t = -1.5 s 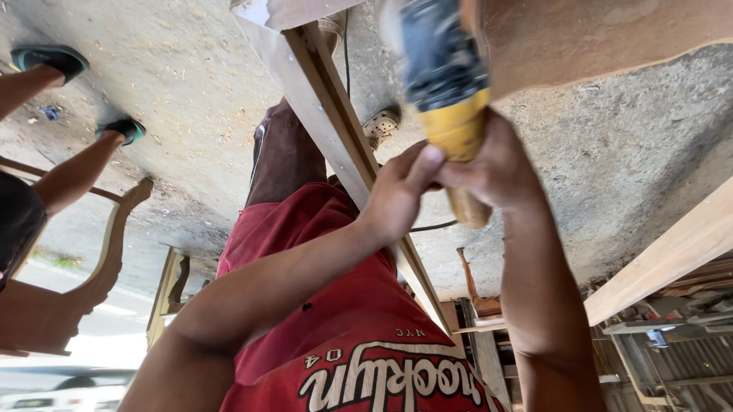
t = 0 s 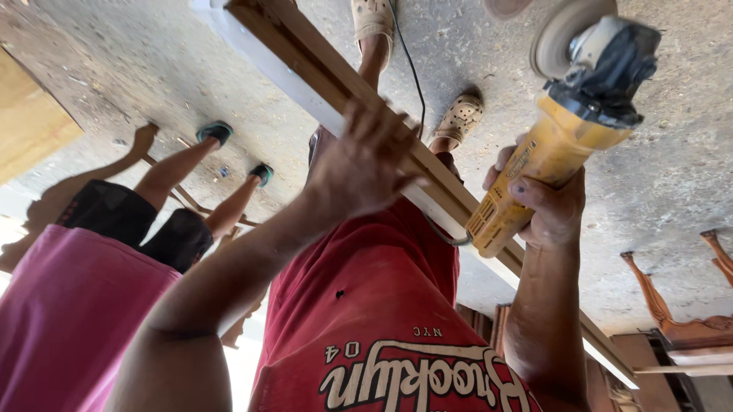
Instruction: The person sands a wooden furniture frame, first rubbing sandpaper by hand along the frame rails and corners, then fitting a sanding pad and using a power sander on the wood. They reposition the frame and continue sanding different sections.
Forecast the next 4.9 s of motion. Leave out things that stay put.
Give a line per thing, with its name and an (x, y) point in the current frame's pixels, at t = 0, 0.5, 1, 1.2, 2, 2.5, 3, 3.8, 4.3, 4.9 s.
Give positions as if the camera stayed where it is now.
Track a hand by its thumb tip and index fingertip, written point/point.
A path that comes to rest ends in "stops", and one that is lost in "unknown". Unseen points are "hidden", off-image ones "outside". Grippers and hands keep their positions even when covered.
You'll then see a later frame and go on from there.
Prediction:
yellow angle grinder with sanding disc: (569, 128) (571, 141) (560, 155) (550, 164) (532, 159) (529, 170) (340, 91) outside outside outside
left hand: (427, 186)/(420, 130) (375, 162)/(351, 106) (287, 14)/outside (274, 24)/outside (346, 99)/(315, 18) (419, 241)/(416, 189) (321, 201)/(349, 127) outside unknown
right hand: (520, 183)/(526, 135) (524, 192)/(528, 154) (517, 199)/(523, 172) (509, 204)/(516, 177) (488, 208)/(493, 167) (474, 217)/(483, 167) (306, 173)/(302, 73) outside unknown

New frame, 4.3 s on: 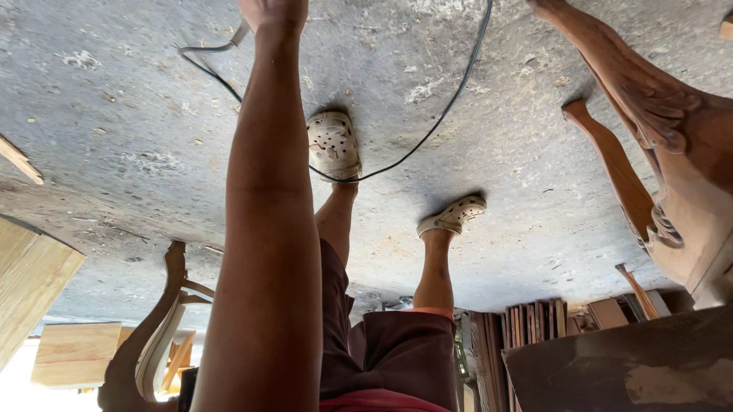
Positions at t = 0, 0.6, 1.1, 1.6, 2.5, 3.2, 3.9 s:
piece of sandpaper: hidden hidden hidden hidden (532, 360) (521, 365) (523, 377)

